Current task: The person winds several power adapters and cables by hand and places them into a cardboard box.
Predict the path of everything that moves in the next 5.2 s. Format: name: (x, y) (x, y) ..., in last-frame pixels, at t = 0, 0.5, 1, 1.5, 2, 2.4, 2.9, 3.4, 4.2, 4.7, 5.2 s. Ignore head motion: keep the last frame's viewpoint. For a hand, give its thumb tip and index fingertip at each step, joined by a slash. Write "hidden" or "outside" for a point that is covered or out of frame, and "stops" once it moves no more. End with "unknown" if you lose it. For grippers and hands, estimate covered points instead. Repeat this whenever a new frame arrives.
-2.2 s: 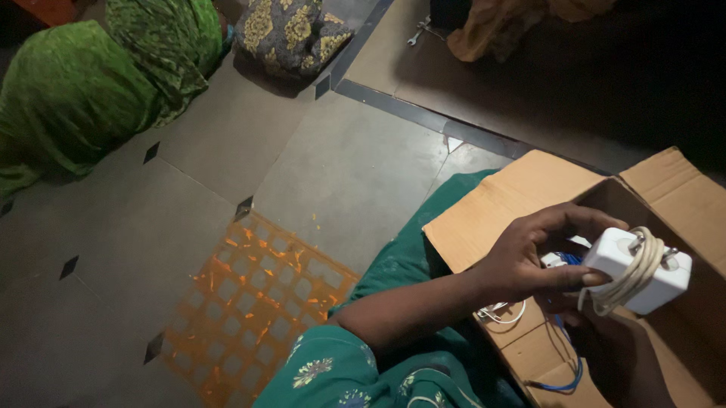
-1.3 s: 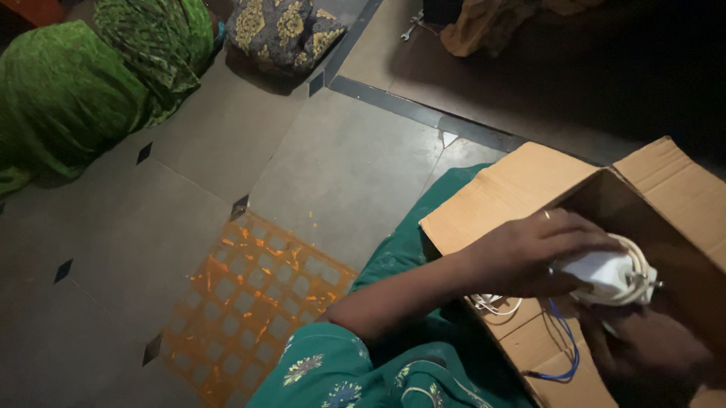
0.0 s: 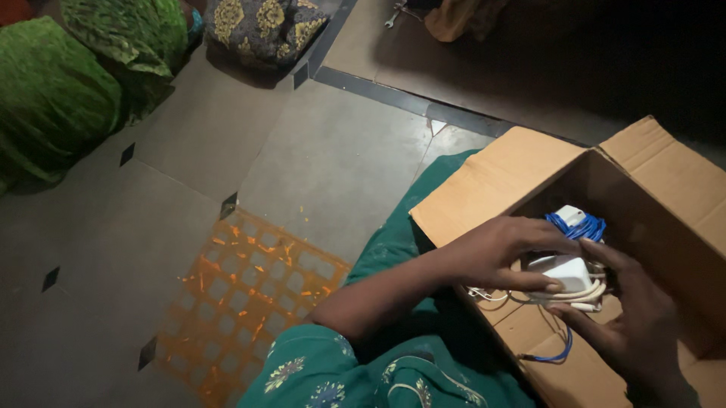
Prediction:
white power adapter wound with cream cable: (565, 280) (600, 280) (543, 285) (550, 280) (549, 286) (551, 282) (559, 271) (579, 270) (567, 295) (528, 332) (521, 309)
left hand: (555, 289)/(580, 253) (531, 231)/(560, 247) (559, 268)/(559, 278) (554, 284)/(562, 278) (556, 294)/(566, 287) (558, 291)/(574, 285) (569, 297)/(567, 245) (581, 311)/(579, 243) (546, 214)/(577, 222) (562, 248)/(583, 252) (548, 237)/(569, 239)
right hand: (550, 305)/(590, 243) (575, 306)/(634, 286) (539, 331)/(521, 306) (539, 330)/(521, 303) (542, 336)/(521, 310) (544, 334)/(524, 309) (592, 312)/(640, 252) (584, 305)/(602, 258) (584, 302)/(579, 283) (537, 337)/(542, 319) (528, 321)/(531, 276)

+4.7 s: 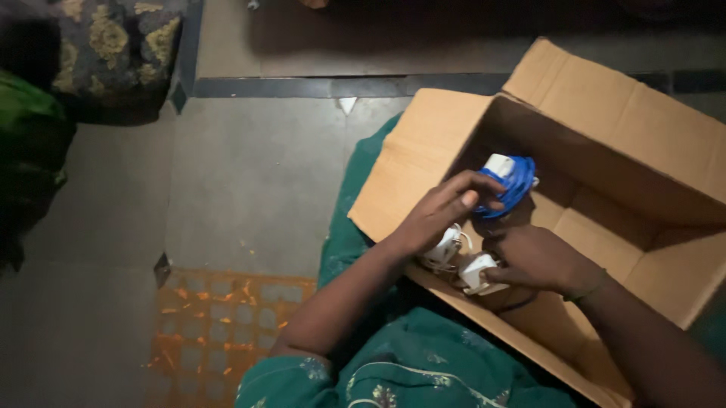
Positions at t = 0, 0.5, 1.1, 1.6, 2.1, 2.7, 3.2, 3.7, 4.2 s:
white power adapter wound with cream cable: (482, 274) (466, 257) (461, 262) (471, 241) stops
black power adapter with thin black cable: hidden hidden hidden hidden hidden hidden outside outside (549, 132)
left hand: (476, 194)/(499, 189) (461, 189)/(483, 181) (460, 197)/(484, 186) (496, 188)/(512, 175) (491, 174)/(502, 168) (503, 166)/(512, 162) (495, 159)/(503, 154) (513, 165)/(525, 148) (559, 150)/(565, 126)
right hand: (491, 276)/(491, 257) (478, 266)/(468, 223) (477, 287)/(470, 240) (489, 272)/(483, 237) unknown

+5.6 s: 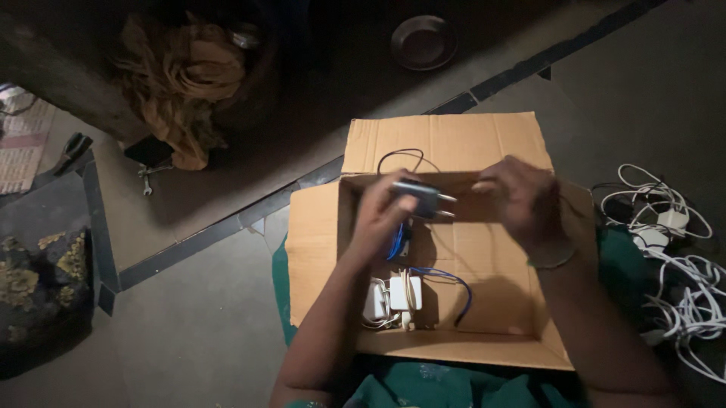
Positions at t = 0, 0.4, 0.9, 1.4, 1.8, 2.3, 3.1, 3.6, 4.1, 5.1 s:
black power adapter with thin black cable: (417, 199) (378, 176) (465, 222) (488, 237) (379, 209) (421, 180) (434, 194) (472, 220) (413, 169) (475, 225)
left hand: (410, 200)/(417, 190) (380, 177)/(383, 163) (470, 236)/(449, 220) (493, 240)/(474, 229) (364, 203)/(393, 219) (415, 175)/(431, 172) (439, 205)/(431, 182) (465, 235)/(464, 211) (417, 181)/(404, 166) (469, 241)/(467, 213)
right hand: (489, 180)/(487, 183) (575, 136)/(581, 155) (479, 190)/(481, 187) (620, 162)/(623, 190) (560, 177)/(545, 200) (469, 185)/(452, 178) (496, 183)/(495, 185) (495, 161)/(491, 160) (441, 230)/(446, 225) (482, 168)/(478, 169)

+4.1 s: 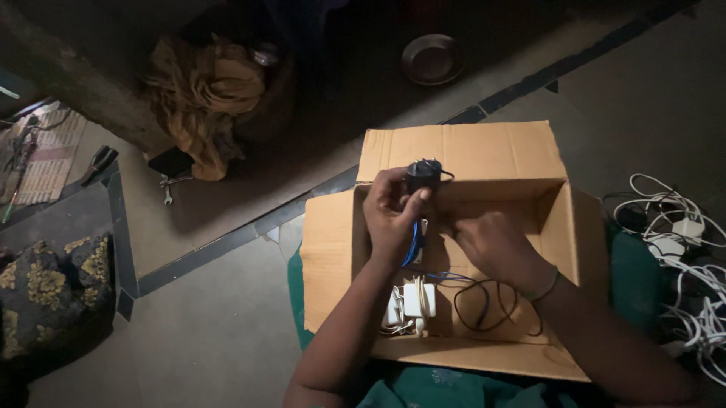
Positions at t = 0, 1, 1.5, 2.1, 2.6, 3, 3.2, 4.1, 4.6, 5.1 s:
black power adapter with thin black cable: (423, 178) (486, 234) (441, 182) (456, 201) (470, 202) (441, 178) (448, 181) (481, 222) (439, 174) (437, 173)
left hand: (427, 190)/(414, 175) (480, 249)/(477, 222) (438, 197)/(426, 184) (454, 217)/(446, 191) (461, 220)/(455, 199) (439, 194)/(427, 180) (442, 196)/(432, 179) (466, 233)/(468, 209) (434, 193)/(423, 177) (430, 188)/(424, 172)
right hand: (451, 238)/(456, 233) (492, 176)/(488, 178) (460, 225)/(460, 224) (496, 189)/(500, 194) (474, 202)/(468, 202) (445, 232)/(450, 230) (448, 232)/(452, 223) (495, 182)/(494, 188) (449, 235)/(446, 228) (475, 239)/(482, 239)

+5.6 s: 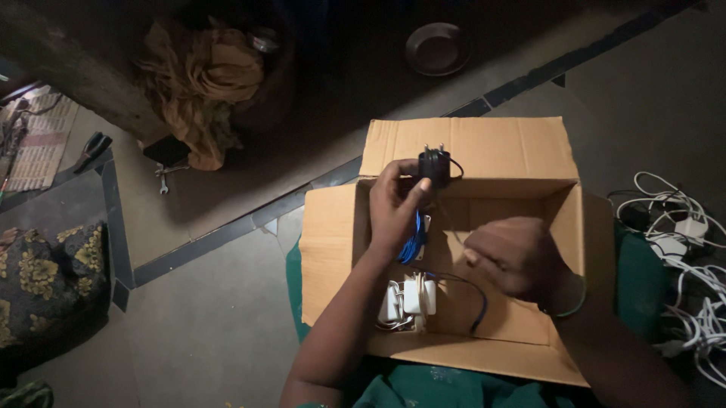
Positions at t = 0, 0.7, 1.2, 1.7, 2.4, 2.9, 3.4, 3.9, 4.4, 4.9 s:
black power adapter with thin black cable: (433, 168) (477, 204) (487, 212) (488, 208) (429, 163) (470, 189) (484, 212) (444, 177) (453, 184) (452, 182)
left hand: (429, 181)/(422, 167) (468, 218)/(463, 194) (478, 224)/(471, 198) (477, 223)/(472, 195) (422, 179)/(416, 162) (456, 204)/(448, 181) (465, 221)/(467, 197) (433, 190)/(432, 176) (439, 193)/(442, 184) (438, 189)/(437, 182)
right hand: (466, 253)/(477, 256) (517, 172)/(523, 179) (519, 165)/(511, 178) (491, 173)/(487, 188) (449, 232)/(456, 226) (492, 198)/(492, 201) (498, 175)/(497, 179) (475, 203)/(474, 188) (483, 195)/(479, 175) (483, 196)/(483, 163)

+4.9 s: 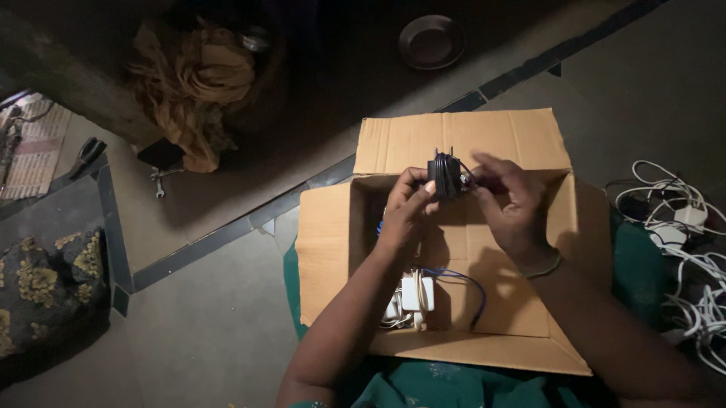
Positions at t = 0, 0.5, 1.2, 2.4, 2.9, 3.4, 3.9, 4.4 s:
black power adapter with thin black cable: (446, 176) (448, 176) (436, 242) (452, 307) stops
black charger plug: (633, 205) (633, 205) (633, 205) (633, 205) (642, 213) (648, 218) (587, 206) (471, 184)
left hand: (432, 184)/(432, 177) (440, 189)/(433, 170) (392, 158)/(388, 135) (408, 175)/(415, 163) (392, 167)/(394, 156) (393, 172)/(396, 163) (403, 173)/(408, 163) (455, 198)/(449, 156)
right hand: (478, 189)/(477, 156) (492, 181)/(501, 136) (439, 257)/(433, 226) (697, 199)/(689, 187) (633, 215)/(634, 198) (634, 203)/(647, 191) outside (469, 204)/(465, 164)

